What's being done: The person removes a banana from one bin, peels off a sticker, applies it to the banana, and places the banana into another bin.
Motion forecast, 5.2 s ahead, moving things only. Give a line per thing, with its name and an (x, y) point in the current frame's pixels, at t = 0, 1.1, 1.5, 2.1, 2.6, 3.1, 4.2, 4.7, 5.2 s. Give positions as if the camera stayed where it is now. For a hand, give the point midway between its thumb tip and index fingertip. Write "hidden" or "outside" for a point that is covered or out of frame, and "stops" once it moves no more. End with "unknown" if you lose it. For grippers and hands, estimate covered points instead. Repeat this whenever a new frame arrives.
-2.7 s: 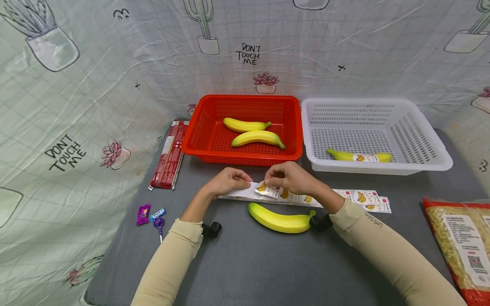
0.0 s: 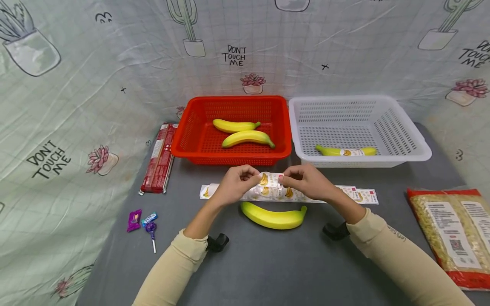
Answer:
yellow banana with green stem: (273, 219) (273, 219) (273, 219) (274, 219) (274, 220) (274, 220) (275, 219) (275, 219) (284, 208)
white banana-print sticker: (270, 180) (273, 213) (273, 214) (273, 215) (273, 216) (273, 216) (273, 216) (273, 217) (282, 205)
left hand: (259, 179) (261, 211) (262, 212) (266, 215) (266, 216) (266, 216) (265, 219) (265, 219) (273, 205)
right hand: (280, 185) (284, 219) (283, 220) (283, 219) (278, 220) (278, 219) (439, 141) (431, 146) unknown

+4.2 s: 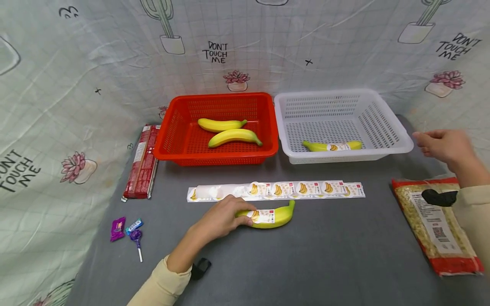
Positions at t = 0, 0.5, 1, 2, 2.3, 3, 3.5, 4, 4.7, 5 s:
yellow banana with green stem: (263, 218) (263, 219) (271, 207) (329, 139) (332, 138) (332, 138) (333, 141) (329, 139) stops
white banana-print sticker: (262, 216) (262, 216) (269, 205) (328, 136) (333, 134) (334, 136) (335, 139) (330, 138) stops
left hand: (254, 219) (254, 219) (260, 206) (319, 136) (324, 133) (327, 134) (328, 137) (311, 117) (157, 130) (153, 143)

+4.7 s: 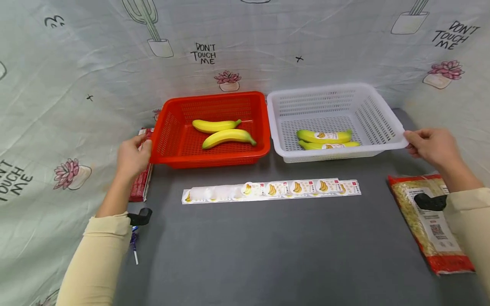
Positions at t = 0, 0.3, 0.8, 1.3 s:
left hand: (148, 135) (145, 148) stops
right hand: (408, 137) (409, 136) (409, 136) (387, 117)

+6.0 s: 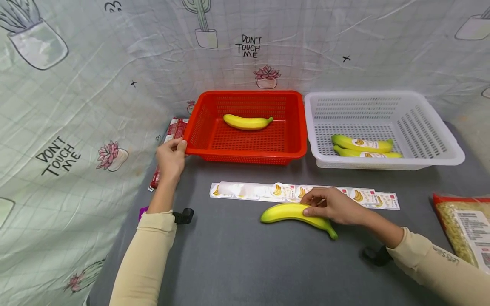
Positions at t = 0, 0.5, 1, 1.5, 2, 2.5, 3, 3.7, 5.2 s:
left hand: (182, 139) (178, 133) (260, 176) (266, 186) (265, 184) (268, 182) stops
right hand: (303, 210) (303, 210) (302, 210) (301, 210) (302, 211) (305, 200) (288, 183) stops

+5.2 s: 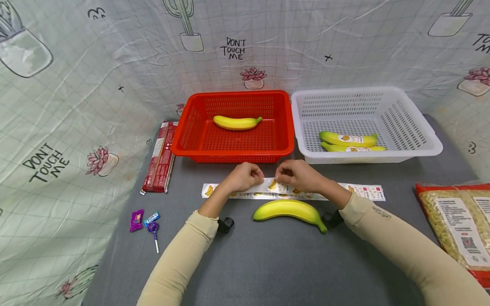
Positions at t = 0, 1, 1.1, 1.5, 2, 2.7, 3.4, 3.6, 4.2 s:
white banana-print sticker: (278, 185) (283, 184) (284, 184) (286, 186) (285, 187) (284, 185) (287, 195) (288, 202) (288, 206)
left hand: (261, 181) (258, 177) (261, 175) (278, 178) (277, 179) (275, 180) (277, 192) (277, 198) (277, 203)
right hand: (275, 180) (281, 179) (283, 178) (283, 179) (283, 181) (291, 189) (296, 199) (297, 206) (298, 209)

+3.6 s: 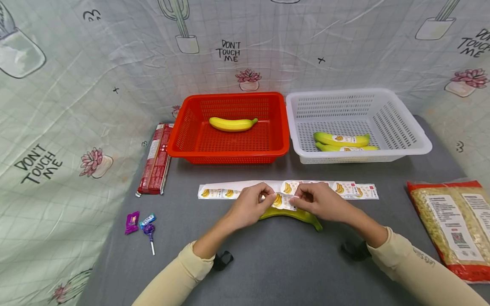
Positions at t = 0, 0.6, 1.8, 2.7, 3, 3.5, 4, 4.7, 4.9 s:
yellow banana with green stem: (286, 211) (286, 211) (287, 208) (287, 207) (288, 207) (288, 208) (288, 207) (304, 162) (320, 133)
white banana-print sticker: (284, 201) (284, 205) (284, 204) (284, 205) (284, 206) (284, 206) (284, 206) (298, 160) (312, 131)
left hand: (274, 198) (273, 203) (277, 205) (276, 205) (276, 206) (276, 206) (275, 205) (287, 162) (300, 135)
right hand: (293, 205) (294, 208) (290, 203) (298, 193) (371, 132) (433, 139) (426, 145) stops

